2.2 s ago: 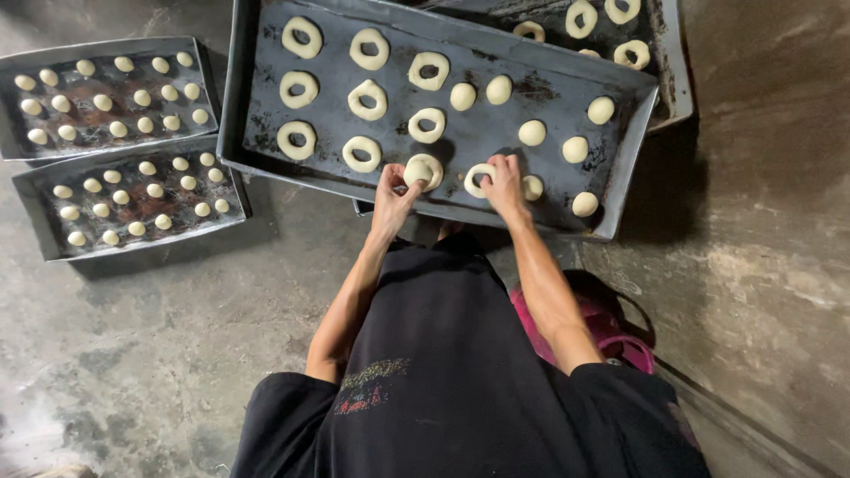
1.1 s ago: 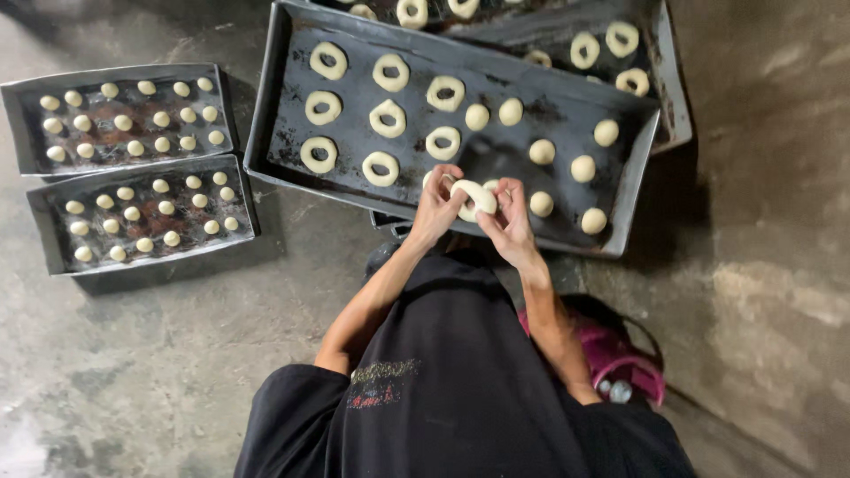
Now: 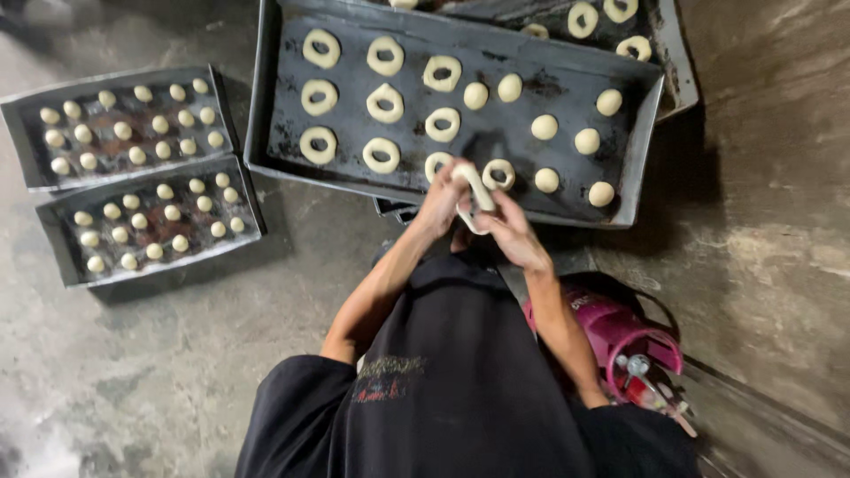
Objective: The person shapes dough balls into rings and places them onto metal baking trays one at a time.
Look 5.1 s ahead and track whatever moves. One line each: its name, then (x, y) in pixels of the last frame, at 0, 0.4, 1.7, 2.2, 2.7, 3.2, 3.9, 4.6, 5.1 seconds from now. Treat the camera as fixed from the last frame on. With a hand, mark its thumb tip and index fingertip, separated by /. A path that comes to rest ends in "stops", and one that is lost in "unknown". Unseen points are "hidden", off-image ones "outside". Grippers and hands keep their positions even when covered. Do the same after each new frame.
pale dough piece: (473, 195) (487, 216) hidden (468, 141) stops
pale dough piece: (509, 88) (509, 88) (500, 114) (483, 148) (467, 197) (465, 198) (510, 110) (526, 100) (526, 100)
pale dough piece: (474, 96) (474, 96) (474, 96) (474, 96) (474, 96) (474, 96) (474, 96) (483, 140) (464, 192)
left hand: (469, 174)/(471, 170) (474, 208)/(472, 208) (495, 123)/(488, 111) (468, 154)/(468, 137) (464, 193)/(466, 177) (466, 183)/(467, 169) (497, 117)/(491, 94) (479, 155)/(474, 137) (455, 187)/(451, 170)
right hand: (487, 205)/(483, 189) (501, 219)/(501, 207) (501, 130)/(499, 115) (490, 161)/(504, 135) (471, 204)/(468, 191) (471, 209)/(472, 184) (510, 120)/(522, 112) (482, 154)/(481, 140) (470, 206)/(487, 182)

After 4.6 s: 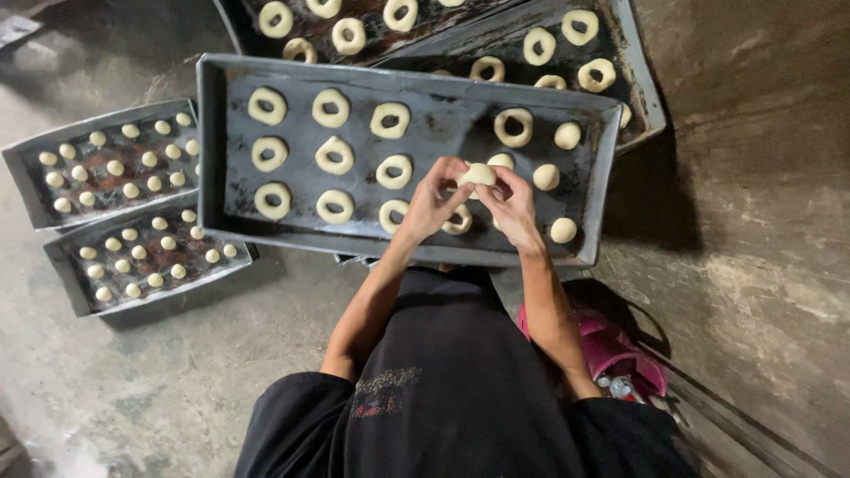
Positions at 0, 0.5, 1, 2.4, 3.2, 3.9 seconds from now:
pale dough piece: (475, 177) (458, 234) (451, 230) (422, 128) stops
pale dough piece: (501, 163) (501, 163) (501, 163) (504, 161) (455, 235) (430, 245)
left hand: (472, 189)/(466, 171) (450, 221)/(445, 205) (447, 215)/(444, 209) (458, 169)/(452, 152) (451, 233)/(453, 212) (432, 222)/(438, 213)
right hand: (476, 187)/(474, 172) (466, 244)/(482, 219) (465, 229)/(480, 199) (505, 173)/(510, 149) (467, 247)/(480, 225) (459, 242)/(446, 237)

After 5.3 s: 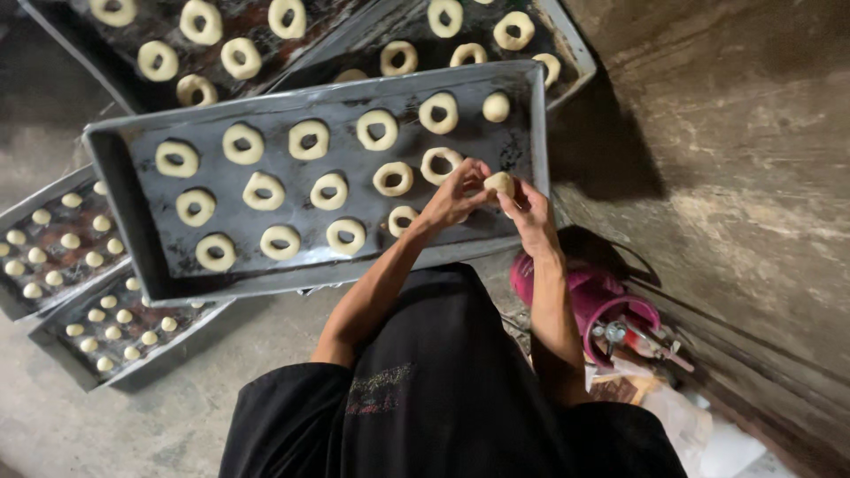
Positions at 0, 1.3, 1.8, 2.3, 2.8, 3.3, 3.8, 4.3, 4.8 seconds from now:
pale dough piece: (498, 185) (424, 222) (473, 184) (496, 136) stops
pale dough piece: (495, 108) (495, 108) (495, 108) (479, 77) (466, 145) (414, 249) (434, 292) (433, 238) (468, 145)
left hand: (492, 195)/(487, 177) (425, 195)/(431, 194) (456, 178)/(456, 182) (476, 97)/(466, 86) (471, 164)/(463, 152) (434, 205)/(425, 193) (425, 242)/(425, 218) (433, 198)/(437, 183) (472, 164)/(470, 163)
right hand: (504, 195)/(503, 176) (444, 223)/(435, 199) (495, 187)/(490, 181) (478, 187)/(486, 162) (477, 161)/(476, 149) (447, 222)/(455, 196) (468, 242)/(469, 214) (463, 237)/(458, 221) (487, 155)/(488, 147)

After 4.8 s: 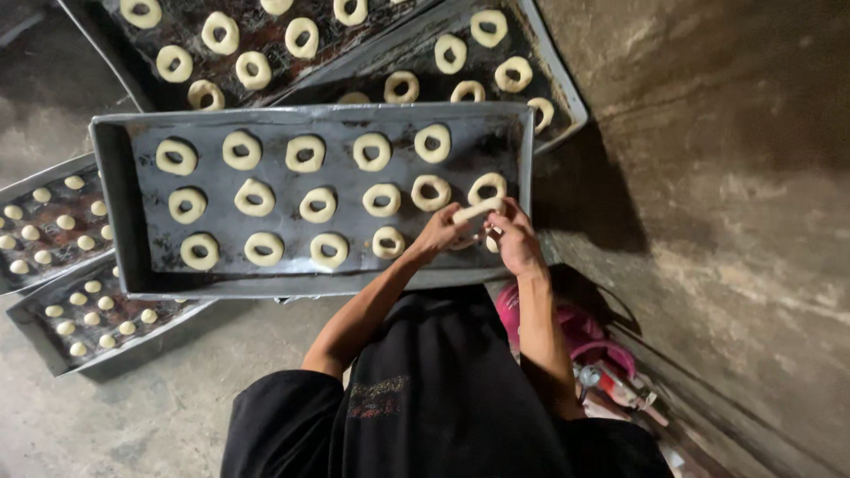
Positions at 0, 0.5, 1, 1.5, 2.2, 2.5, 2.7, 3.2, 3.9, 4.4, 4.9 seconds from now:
pale dough piece: (478, 216) (488, 144) (502, 143) stops
pale dough piece: (461, 253) (458, 249) (456, 244) (432, 301) (498, 265) (517, 238) (522, 241) (476, 230) (447, 230) stops
pale dough piece: (493, 243) (493, 243) (493, 243) (493, 243) (493, 243) (493, 243) (493, 243) (493, 243) (511, 238) (485, 252) (436, 273)
left hand: (471, 221)/(469, 220) (450, 221)/(446, 201) (453, 254)/(453, 237) (435, 285)/(432, 266) (481, 254)/(483, 234) (503, 215)/(504, 203) (488, 215)/(489, 203) (461, 218)/(460, 218) (511, 243)/(511, 223) (479, 252)/(478, 235) (443, 248)/(439, 231)
right hand: (489, 218)/(490, 210) (487, 186)/(497, 160) (461, 248)/(460, 233) (450, 294)/(453, 281) (515, 253)/(525, 221) (545, 234)/(548, 205) (543, 230)/(537, 203) (490, 227)/(491, 214) (534, 263)/(535, 249) (486, 243)/(487, 233) (453, 282)/(469, 258)

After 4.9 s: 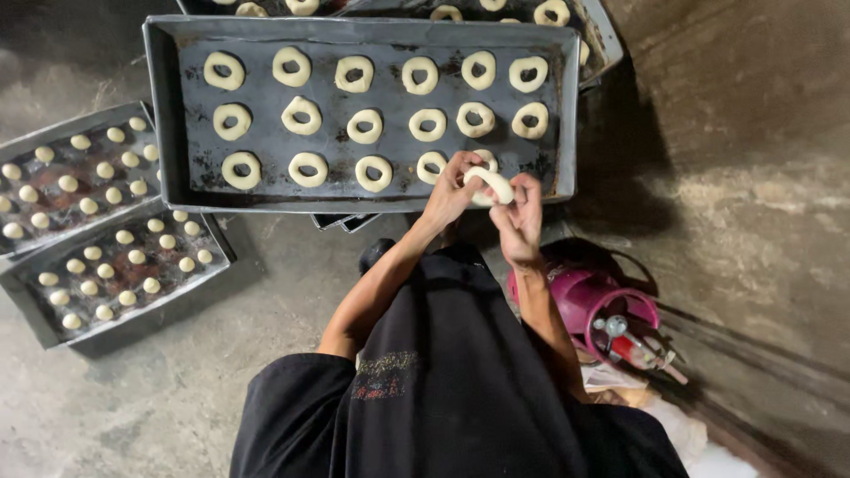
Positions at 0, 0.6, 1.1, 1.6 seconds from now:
pale dough piece: (487, 186) (502, 189) (528, 164) (541, 173)
left hand: (483, 183)/(480, 165) (495, 188)/(503, 173) (514, 149)/(511, 153) (528, 204)/(523, 166)
right hand: (497, 209)/(514, 184) (530, 196)/(538, 168) (534, 196)/(529, 183) (544, 190)/(552, 177)

